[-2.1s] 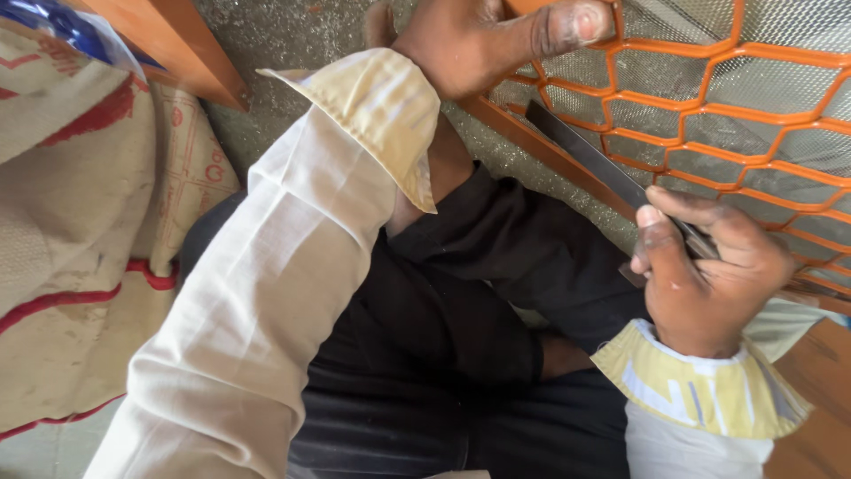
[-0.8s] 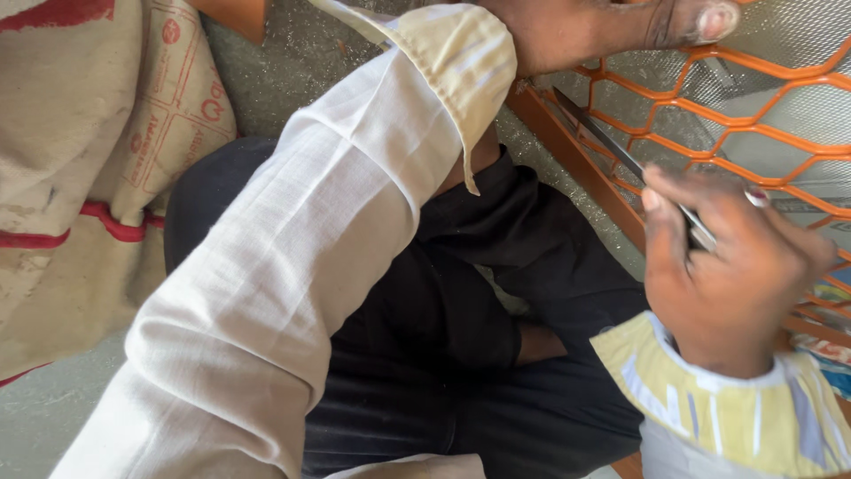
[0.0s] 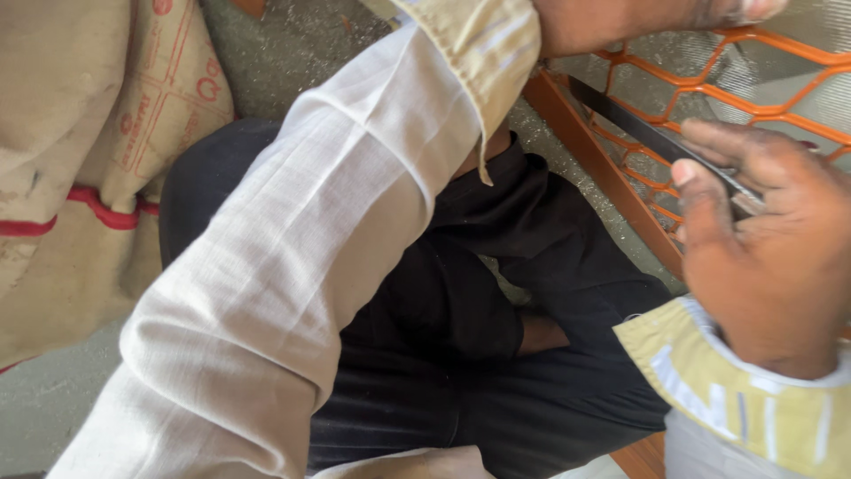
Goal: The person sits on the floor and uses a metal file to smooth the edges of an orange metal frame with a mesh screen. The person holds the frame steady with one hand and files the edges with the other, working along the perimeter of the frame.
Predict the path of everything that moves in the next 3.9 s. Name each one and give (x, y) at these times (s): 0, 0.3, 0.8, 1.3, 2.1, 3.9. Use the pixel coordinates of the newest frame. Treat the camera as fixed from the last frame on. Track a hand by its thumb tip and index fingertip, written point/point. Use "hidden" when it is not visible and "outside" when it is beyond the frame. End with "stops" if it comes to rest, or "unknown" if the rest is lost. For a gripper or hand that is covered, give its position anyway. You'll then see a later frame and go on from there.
flat metal file: (661, 142) (653, 166) (627, 135) (606, 139) (645, 129) hidden
left hand: (716, 58)/(704, 18) (731, 28)/outside (687, 30)/outside (648, 28)/outside (709, 34)/outside unknown
right hand: (689, 171)/(697, 139) (684, 192)/(702, 184) (650, 162)/(661, 168) (634, 179)/(648, 177) (665, 151)/(677, 145) (636, 104)/(637, 104)

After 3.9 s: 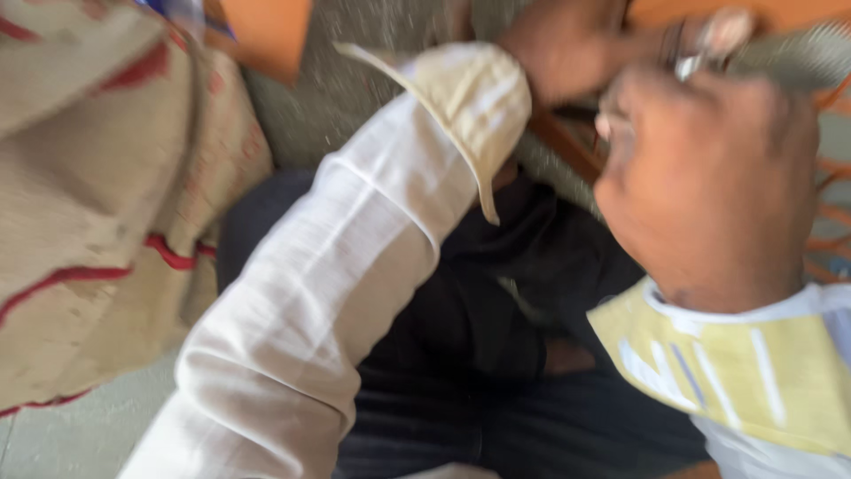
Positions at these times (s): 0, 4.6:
right hand: (634, 137)/(635, 137) (664, 146)/(665, 133)

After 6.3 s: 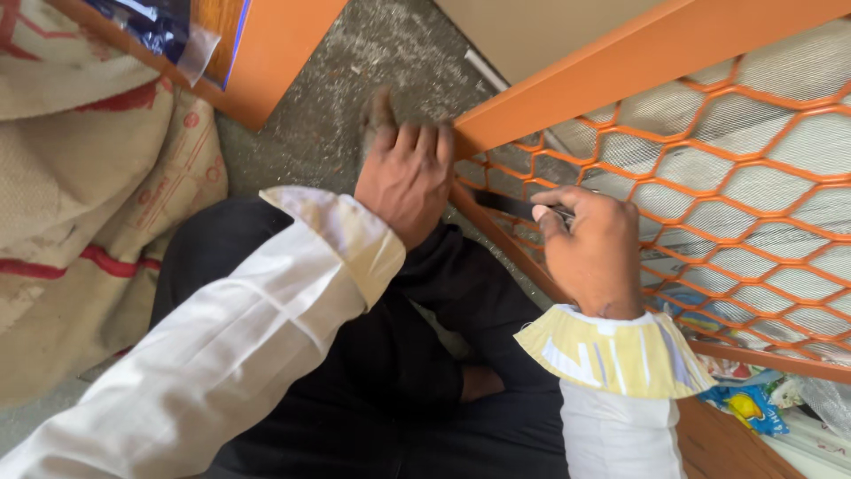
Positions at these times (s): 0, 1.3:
flat metal file: (519, 208) (498, 194)
right hand: (539, 208)/(539, 196) (520, 202)/(513, 191)

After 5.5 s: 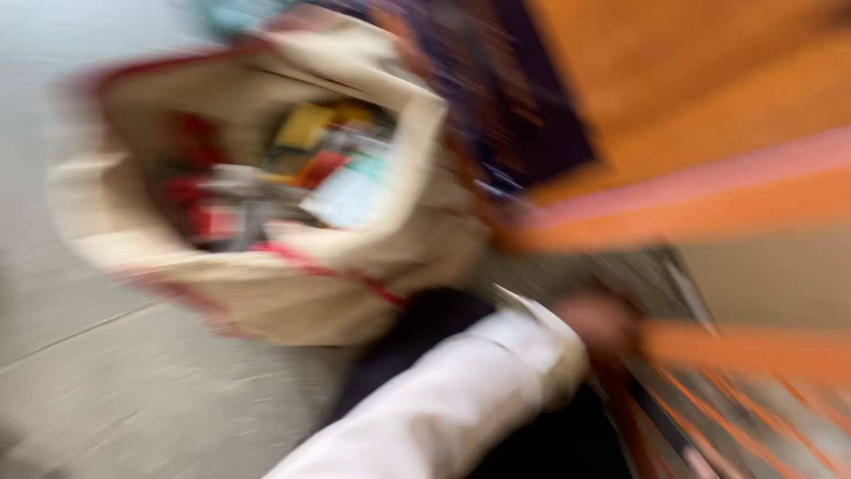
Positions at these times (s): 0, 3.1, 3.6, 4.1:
flat metal file: hidden outside (617, 440) (650, 439)

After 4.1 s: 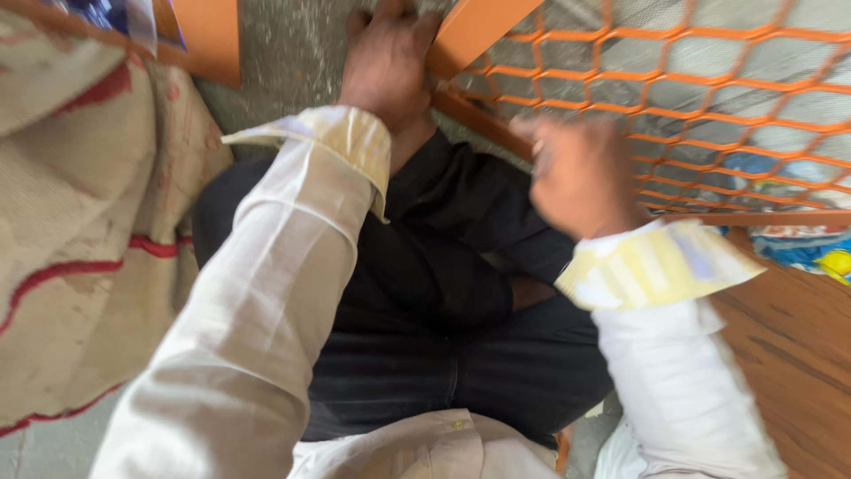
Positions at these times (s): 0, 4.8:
flat metal file: (503, 120) (616, 190)
left hand: (435, 71)/(460, 8) (418, 85)/(399, 61)
right hand: (538, 149)/(509, 120) (644, 209)/(638, 199)

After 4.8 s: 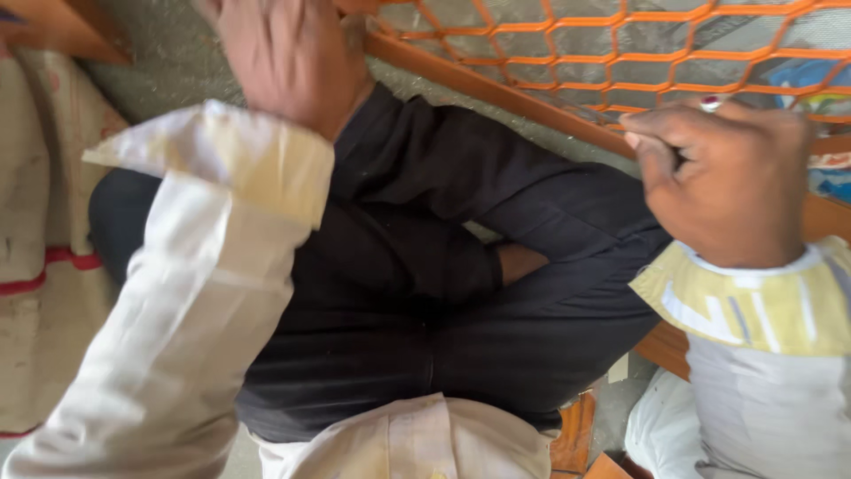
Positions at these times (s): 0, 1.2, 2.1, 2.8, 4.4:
flat metal file: (617, 126) (544, 145) (540, 139) (499, 118) (606, 182)
left hand: (354, 23)/outside (482, 128)/(490, 84) (471, 148)/(475, 112) (438, 159)/(436, 114) outside
right hand: (655, 146)/(646, 134) (547, 205)/(540, 176) (543, 212)/(533, 172) (506, 189)/(496, 149) (613, 246)/(602, 225)

